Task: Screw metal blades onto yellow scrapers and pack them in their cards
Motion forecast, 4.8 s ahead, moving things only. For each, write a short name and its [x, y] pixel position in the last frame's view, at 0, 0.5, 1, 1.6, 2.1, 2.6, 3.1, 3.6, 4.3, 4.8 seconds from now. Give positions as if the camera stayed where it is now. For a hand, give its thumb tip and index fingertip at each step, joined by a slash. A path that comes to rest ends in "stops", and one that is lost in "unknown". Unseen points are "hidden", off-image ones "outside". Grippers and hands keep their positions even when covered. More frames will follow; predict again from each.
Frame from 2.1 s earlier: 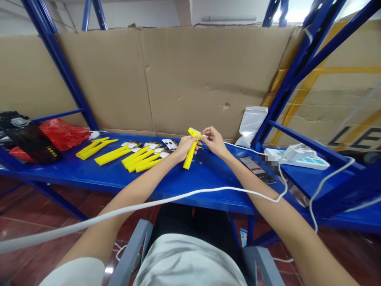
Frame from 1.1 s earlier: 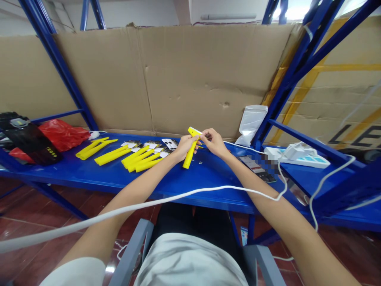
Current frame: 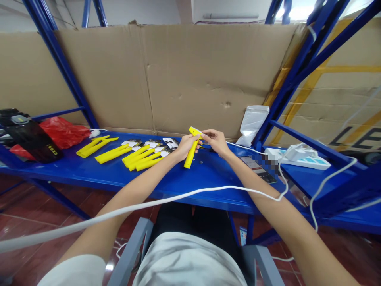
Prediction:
yellow scraper with metal blade: [193, 149] [194, 146] [192, 141] [192, 141] [192, 143] [192, 143] [191, 142] [193, 149] [194, 155] [194, 155]
left hand: [201, 135]/[201, 137] [204, 132]/[201, 136] [199, 125]/[195, 131] [200, 126]/[196, 131] [201, 128]/[197, 133] [201, 128]/[197, 133] [197, 126]/[194, 132] [204, 136]/[201, 139] [206, 145]/[205, 146] [207, 146]/[205, 148]
right hand: [200, 135]/[200, 134] [212, 123]/[203, 132] [191, 153]/[194, 152] [193, 159]/[193, 160] [194, 160]/[194, 161] [193, 159]/[196, 160] [202, 136]/[204, 137] [205, 131]/[206, 132] [200, 138]/[201, 139] [199, 139]/[201, 140]

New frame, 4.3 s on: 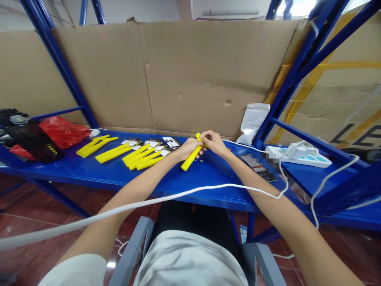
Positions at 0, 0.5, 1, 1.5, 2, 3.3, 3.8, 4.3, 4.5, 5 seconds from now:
yellow scraper with metal blade: [195, 153] [194, 154] [194, 154] [194, 153] [194, 153] [195, 153] [194, 152] [195, 149] [195, 149] [202, 140]
left hand: [207, 143]/[205, 145] [207, 145]/[206, 146] [206, 144]/[206, 147] [205, 143]/[206, 147] [206, 143]/[206, 146] [207, 143]/[206, 147] [206, 141]/[206, 143] [205, 137]/[205, 140] [206, 137]/[205, 140] [202, 144]/[209, 130]
right hand: [200, 137]/[201, 138] [199, 137]/[202, 138] [199, 138]/[202, 139] [199, 137]/[202, 138] [199, 136]/[203, 136] [198, 136]/[201, 137] [199, 133]/[201, 139] [202, 131]/[204, 138] [203, 131]/[205, 138] [208, 129]/[209, 134]

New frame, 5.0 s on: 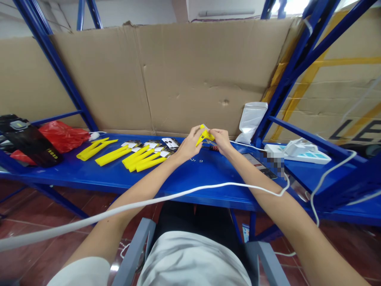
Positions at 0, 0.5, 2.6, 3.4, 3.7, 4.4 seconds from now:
yellow scraper with metal blade: [201, 140] [201, 139] [187, 136] [189, 139] stops
left hand: [201, 144]/[207, 130] [198, 145]/[209, 138] [193, 128]/[190, 123] stops

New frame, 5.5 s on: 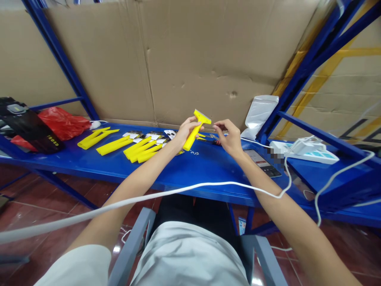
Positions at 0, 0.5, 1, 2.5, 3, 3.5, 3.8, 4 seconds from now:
left hand: [202, 123]/[199, 117] [204, 124]/[201, 118] [204, 125]/[201, 119] [204, 127]/[202, 120] [205, 129]/[203, 123] stops

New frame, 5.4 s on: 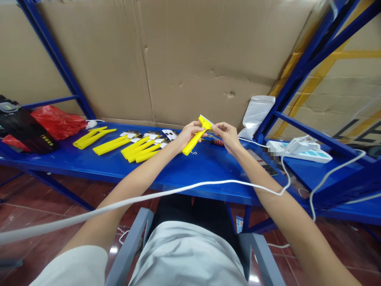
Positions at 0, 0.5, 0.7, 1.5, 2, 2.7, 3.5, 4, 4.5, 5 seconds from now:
right hand: [211, 126]/[214, 128] [210, 127]/[213, 128] [210, 127]/[213, 127] [210, 129]/[214, 126] [212, 127]/[214, 128] [205, 148]/[195, 152] [204, 149]/[196, 153] [205, 148]/[197, 151] [197, 150]/[186, 152] [198, 147]/[194, 148]

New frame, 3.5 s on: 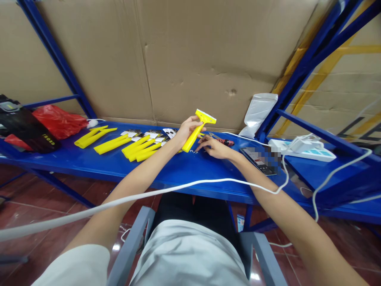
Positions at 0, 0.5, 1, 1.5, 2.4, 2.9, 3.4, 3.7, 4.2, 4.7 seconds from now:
yellow scraper with metal blade: [196, 132] [196, 131] [195, 131] [195, 131] [197, 131] [198, 131] [195, 130] [196, 132] [199, 140] [199, 140]
left hand: [204, 124]/[200, 118] [203, 124]/[201, 118] [203, 123]/[199, 117] [202, 123]/[200, 117] [205, 124]/[201, 117] [206, 124]/[202, 117] [203, 122]/[199, 115] [205, 125]/[201, 118] [210, 133]/[207, 125] [211, 133]/[207, 127]
right hand: [205, 148]/[196, 152] [206, 147]/[198, 149] [198, 149]/[187, 150] [199, 146]/[195, 147] [197, 148]/[198, 150] [203, 136]/[205, 137] [210, 131]/[210, 131] [213, 125]/[213, 127] stops

